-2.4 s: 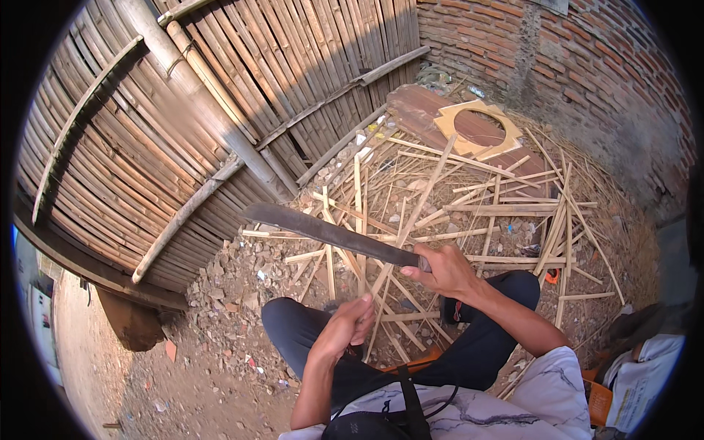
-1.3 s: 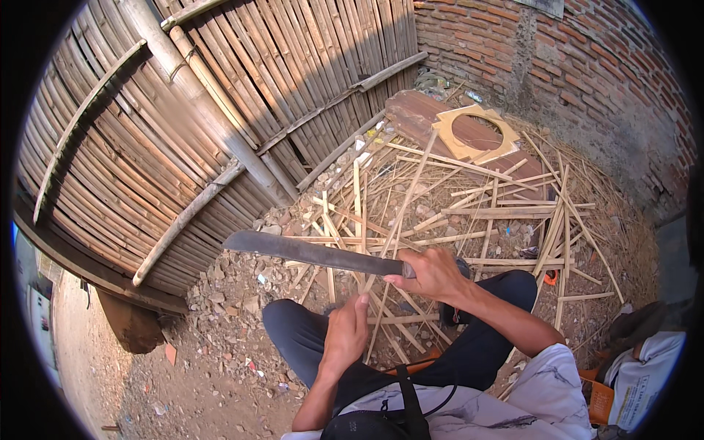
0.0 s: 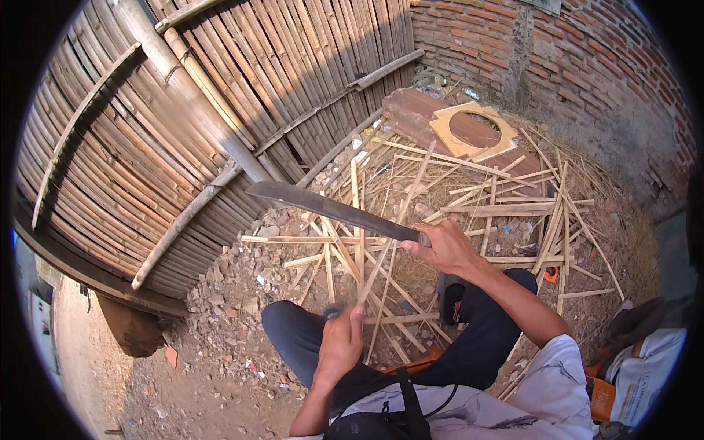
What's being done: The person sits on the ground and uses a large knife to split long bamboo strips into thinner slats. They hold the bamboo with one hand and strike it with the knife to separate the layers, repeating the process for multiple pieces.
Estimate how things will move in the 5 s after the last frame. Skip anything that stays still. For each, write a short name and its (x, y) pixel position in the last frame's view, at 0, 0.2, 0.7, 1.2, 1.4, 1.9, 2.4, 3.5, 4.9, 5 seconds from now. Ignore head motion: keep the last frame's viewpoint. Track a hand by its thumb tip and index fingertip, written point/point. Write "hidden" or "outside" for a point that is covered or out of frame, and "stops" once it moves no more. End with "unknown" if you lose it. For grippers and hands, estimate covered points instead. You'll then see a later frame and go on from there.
large knife (machete): (347, 214) (381, 175) (486, 150) (440, 148) (427, 123) (461, 129) (485, 107) (403, 142) (441, 125) (439, 128)
long thin bamboo strip: (396, 231) (391, 245) (335, 259) (348, 234) (374, 248) (330, 238) (219, 138) (384, 172) (423, 166) (422, 168)
left hand: (358, 309)/(359, 318) (354, 317)/(355, 328) (292, 344)/(291, 359) (281, 315)/(283, 341) (300, 320)/(300, 347) (269, 324)/(269, 347) (205, 229)/(206, 238) (407, 233)/(407, 222) outside outside/(520, 427)
right hand: (407, 238)/(421, 230) (420, 218)/(433, 218) (486, 168)/(495, 188) (449, 199)/(448, 183) (428, 195)/(423, 173) (448, 155)/(446, 165) (467, 141)/(465, 137) (403, 196)/(400, 198) (429, 175)/(428, 176) (429, 175)/(428, 176)

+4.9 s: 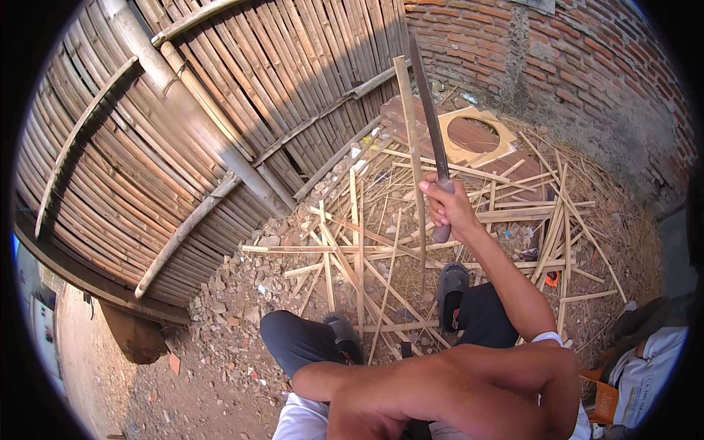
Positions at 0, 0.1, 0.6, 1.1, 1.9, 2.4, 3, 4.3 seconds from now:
large knife (machete): (435, 134) (433, 137) (403, 178) (408, 172) (397, 243) (378, 234) (371, 237) (381, 271)
long thin bamboo strip: (417, 176) (417, 178) (392, 197) (393, 231) (391, 241) (370, 231) (363, 242) (360, 244)
left hand: outside outside (389, 166)/(374, 130) (404, 180)/(393, 157) (391, 155)/(405, 165) (353, 158)/(367, 182) (339, 163)/(348, 193) (323, 167)/(335, 192)
right hand: (423, 184)/(422, 185) (423, 185)/(422, 186) (403, 212)/(403, 214) (403, 210)/(398, 211) (409, 260)/(393, 287) (389, 252)/(377, 282) (382, 259)/(375, 287) (378, 306)/(384, 313)

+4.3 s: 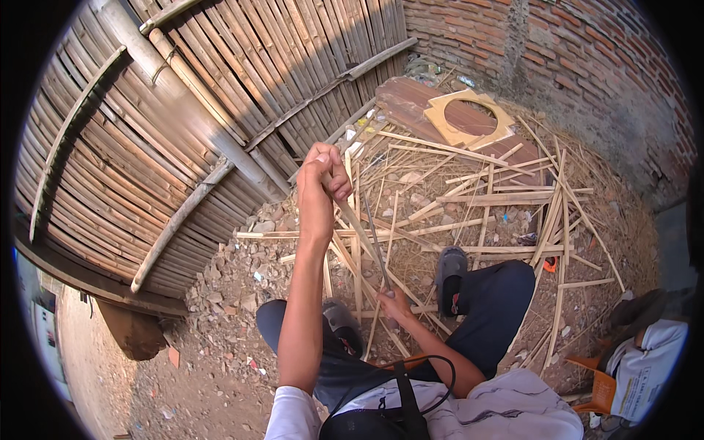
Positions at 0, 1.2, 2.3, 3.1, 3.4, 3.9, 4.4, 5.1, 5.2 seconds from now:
large knife (machete): (378, 255) (362, 276) (392, 282) (380, 274) (390, 285) (397, 301) (397, 293) (390, 272) (399, 268)
long thin bamboo strip: (359, 229) (349, 242) (357, 241) (344, 244) (346, 242) (352, 244) (351, 247) (348, 245) (348, 235)
left hand: (318, 148)/(331, 174) (298, 162)/(314, 188) (290, 187)/(297, 220) (273, 188)/(291, 220) (263, 173)/(285, 206) (273, 181)/(297, 210) (269, 185)/(295, 212) (265, 176)/(290, 203) (262, 158)/(287, 188)
right hand: (376, 292)/(382, 298) (384, 290)/(385, 310) (385, 310)/(391, 314) (384, 308)/(391, 310) (387, 312)/(395, 315) (390, 318)/(395, 319) (391, 317)/(397, 319) (387, 307)/(393, 310) (389, 303)/(395, 307)

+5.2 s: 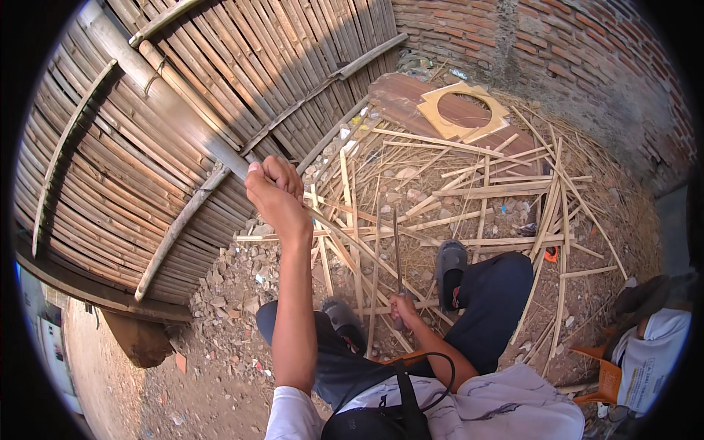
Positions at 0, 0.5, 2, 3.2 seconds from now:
large knife (machete): (398, 264) (410, 270) (414, 244) (409, 283)
long thin bamboo strip: (339, 233) (367, 218) (367, 222) (371, 214)
left hand: (252, 162)/(277, 190) (307, 138)/(326, 165) (319, 148)/(324, 183) (312, 134)/(328, 166)
right hand: (390, 300)/(395, 304) (396, 296)/(402, 301) (396, 281)/(404, 286) (396, 304)/(401, 307)

